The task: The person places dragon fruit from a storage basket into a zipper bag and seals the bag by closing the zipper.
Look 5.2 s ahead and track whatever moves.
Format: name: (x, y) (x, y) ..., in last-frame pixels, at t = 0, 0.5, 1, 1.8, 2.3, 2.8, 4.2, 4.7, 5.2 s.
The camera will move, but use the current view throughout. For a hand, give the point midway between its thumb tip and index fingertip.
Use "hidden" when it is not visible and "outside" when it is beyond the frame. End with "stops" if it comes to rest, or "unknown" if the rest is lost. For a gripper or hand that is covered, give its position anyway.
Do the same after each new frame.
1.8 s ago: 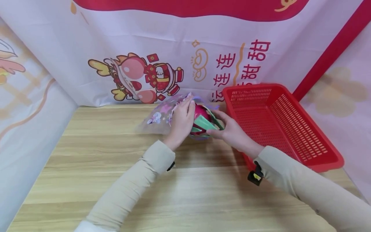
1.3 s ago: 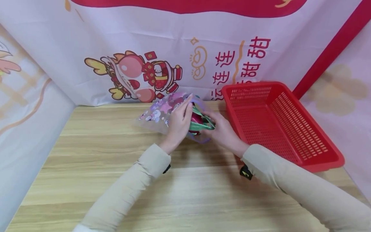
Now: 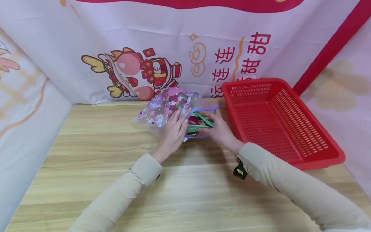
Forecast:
pink dragon fruit with green leaves: (189, 121) (185, 121) (183, 121) (173, 119) (172, 119) (171, 118) (164, 116) stops
left hand: (187, 114) (188, 114) (185, 112) (186, 112) (175, 109) (177, 113) (178, 111) (176, 118) (183, 136)
right hand: (196, 119) (195, 119) (197, 118) (191, 113) (192, 117) (188, 117) (199, 110) (201, 119) (197, 126)

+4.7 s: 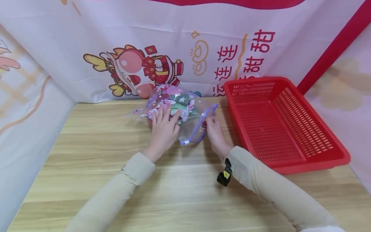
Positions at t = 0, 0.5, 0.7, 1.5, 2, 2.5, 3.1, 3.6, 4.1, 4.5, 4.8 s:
clear printed zipper bag: (177, 113) (177, 113) (177, 113) (178, 112) (180, 106) (181, 108) (176, 99) (181, 92) (185, 98) (189, 104) (193, 107)
pink dragon fruit with green leaves: (165, 115) (166, 116) (166, 116) (166, 116) (169, 114) (170, 115) (168, 109) (171, 103) (173, 106) (178, 112) (181, 115)
pink dragon fruit with green leaves: (170, 97) (170, 97) (170, 97) (170, 97) (169, 97) (169, 97) (179, 100) (189, 102) (193, 113) (206, 122) (210, 127)
left hand: (178, 117) (184, 136) (185, 135) (184, 131) (190, 119) (193, 120) (188, 99) (174, 71) (173, 63) (161, 64) (160, 70)
right hand: (203, 118) (199, 125) (199, 125) (201, 124) (199, 122) (197, 117) (194, 99) (201, 81) (202, 87) (209, 82) (209, 82)

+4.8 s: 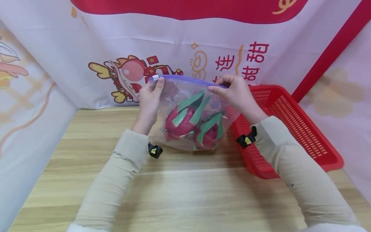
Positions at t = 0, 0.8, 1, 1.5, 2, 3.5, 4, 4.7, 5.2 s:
clear printed zipper bag: (192, 113) (193, 116) (196, 117) (201, 116) (200, 118) (198, 118) (199, 117) (196, 119) (193, 122)
pink dragon fruit with green leaves: (181, 121) (183, 124) (185, 124) (189, 123) (188, 125) (187, 126) (184, 124) (181, 123) (180, 123)
left hand: (161, 79) (157, 84) (161, 81) (171, 80) (173, 77) (172, 76) (159, 73) (178, 84) (181, 92)
right hand: (207, 89) (210, 88) (213, 89) (207, 67) (181, 69) (182, 86) (199, 87) (189, 90) (185, 94)

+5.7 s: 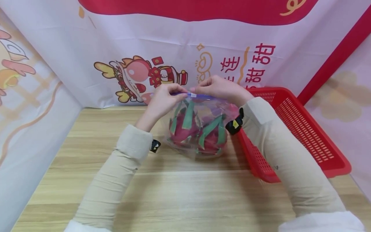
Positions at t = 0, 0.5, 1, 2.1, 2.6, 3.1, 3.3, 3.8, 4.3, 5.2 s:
pink dragon fruit with green leaves: (184, 124) (186, 128) (186, 129) (186, 132) stops
left hand: (185, 94) (188, 95) (184, 93) (191, 98) (196, 96) (196, 97) (196, 97) (195, 96) (192, 95) (189, 94)
right hand: (190, 94) (195, 95) (202, 94) (202, 94) (203, 98) (203, 98) (204, 97) (210, 95) (218, 91) (215, 92)

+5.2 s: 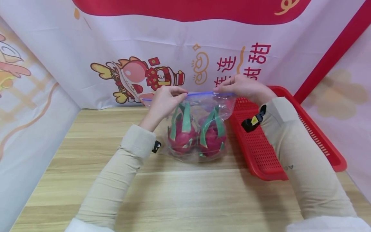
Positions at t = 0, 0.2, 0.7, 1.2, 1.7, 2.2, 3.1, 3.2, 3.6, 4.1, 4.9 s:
clear printed zipper bag: (195, 126) (196, 126) (196, 125) (196, 125) (195, 125) (195, 125) (195, 123) (196, 123) (196, 123) (195, 118) (195, 117)
left hand: (185, 94) (185, 94) (184, 93) (184, 93) (183, 93) (182, 94) (185, 100) (185, 100) (168, 96) (166, 110) (179, 116)
right hand: (211, 91) (211, 91) (218, 90) (222, 92) (225, 91) (223, 90) (212, 101) (210, 102) (209, 103) (215, 108) (209, 119)

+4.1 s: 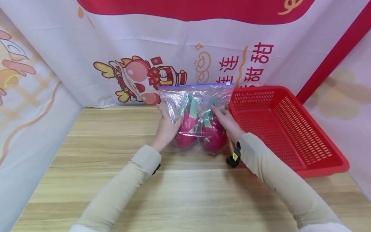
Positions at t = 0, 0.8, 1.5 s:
left hand: (168, 109) (181, 115) unknown
right hand: (217, 108) (210, 118) unknown

